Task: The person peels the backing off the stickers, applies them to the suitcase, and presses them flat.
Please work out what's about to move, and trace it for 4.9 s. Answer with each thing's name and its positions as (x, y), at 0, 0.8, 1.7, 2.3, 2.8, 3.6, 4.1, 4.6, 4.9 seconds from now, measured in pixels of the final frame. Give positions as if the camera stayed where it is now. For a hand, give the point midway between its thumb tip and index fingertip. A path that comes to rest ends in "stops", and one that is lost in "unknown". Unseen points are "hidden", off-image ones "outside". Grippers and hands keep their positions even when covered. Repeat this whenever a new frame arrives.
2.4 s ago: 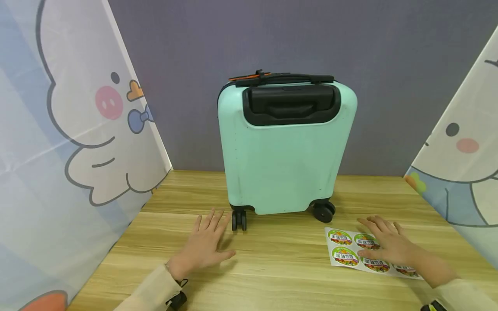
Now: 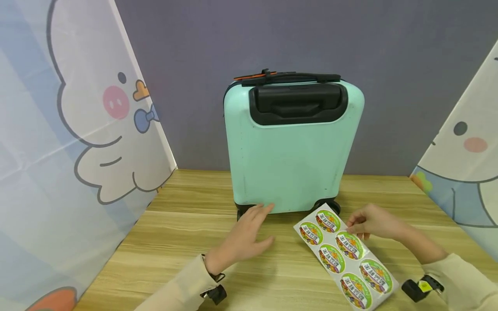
white sticker backing sheet: (342, 253) (306, 247) (300, 247) (300, 247) (294, 249) (283, 240) (285, 237) (287, 239) (288, 240)
oval green fruit sticker: (328, 221) (306, 214) (298, 217) (299, 220) stops
oval green fruit sticker: (356, 290) (304, 284) (300, 283) (299, 282) (290, 284) (266, 262) (264, 254) (265, 257) (266, 259)
left hand: (274, 224) (293, 214) (299, 216) (297, 219) (296, 220) (295, 222) (292, 223) stops
right hand: (351, 237) (326, 236) (315, 235) (315, 238) (311, 223) (310, 214) (315, 216) (319, 218) (323, 220)

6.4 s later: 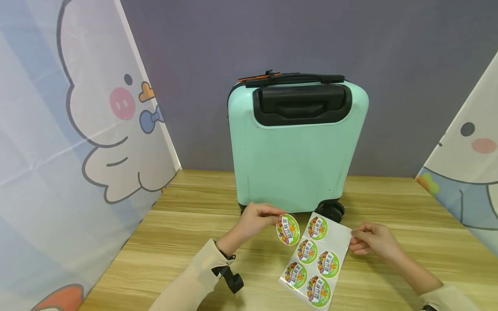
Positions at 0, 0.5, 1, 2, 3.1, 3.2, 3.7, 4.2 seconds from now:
oval green fruit sticker: (287, 229) (285, 227) (284, 224) (289, 221) (284, 211) (284, 209) (282, 198) (277, 182)
left hand: (284, 220) (281, 219) (280, 214) (284, 214) (285, 199) (286, 197) (284, 185) (282, 171)
right hand: (355, 240) (364, 242) (356, 223) (302, 227) (293, 220) (292, 218) (289, 209) (282, 193)

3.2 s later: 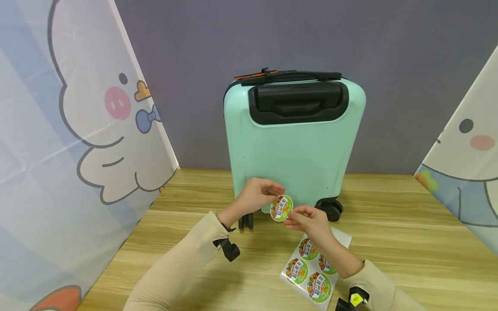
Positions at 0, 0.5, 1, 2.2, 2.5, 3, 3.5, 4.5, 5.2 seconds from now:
oval green fruit sticker: (281, 208) (278, 197) (274, 181) (267, 158) (265, 153) (264, 148) (263, 143) stops
left hand: (283, 196) (281, 185) (279, 170) (271, 144) (270, 140) (269, 136) (268, 131) (266, 130) (254, 139)
right hand: (290, 217) (287, 208) (279, 192) (269, 172) (266, 167) (265, 163) (264, 160) (264, 161) (277, 157)

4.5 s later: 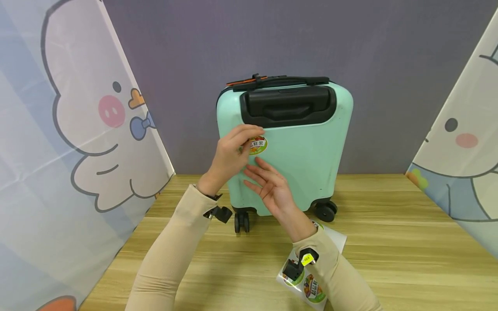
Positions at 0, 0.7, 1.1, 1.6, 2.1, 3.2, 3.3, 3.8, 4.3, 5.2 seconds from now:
left hand: (257, 133) (246, 142) (240, 142) (233, 145) (231, 155) (243, 192) (246, 196) (255, 223) (265, 252) (279, 268)
right hand: (257, 164) (269, 160) (266, 154) (275, 145) (286, 148) (295, 182) (295, 186) (292, 210) (292, 232) (292, 253)

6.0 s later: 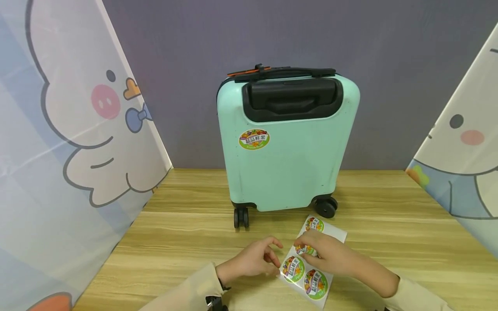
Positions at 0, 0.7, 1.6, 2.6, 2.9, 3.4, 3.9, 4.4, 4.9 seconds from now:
white sticker backing sheet: (315, 255) (315, 254) (306, 246) (300, 248) (302, 246) (306, 248) (308, 246) (311, 247) (314, 246)
oval green fruit sticker: (293, 268) (294, 268) (281, 252) (273, 242) (274, 239) (280, 230) (283, 227) (285, 230) (287, 231)
left hand: (283, 267) (291, 271) (283, 256) (273, 247) (273, 240) (274, 228) (275, 226) (276, 218) (275, 216)
right hand: (300, 258) (302, 265) (302, 260) (288, 253) (287, 250) (285, 242) (284, 232) stops

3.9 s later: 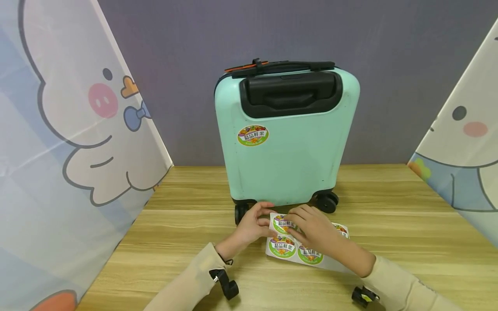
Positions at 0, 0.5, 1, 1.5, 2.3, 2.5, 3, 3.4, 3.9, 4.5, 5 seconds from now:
left hand: (276, 223) (277, 214) (275, 213) (276, 214) (276, 215) (276, 215) (273, 214) (271, 213) stops

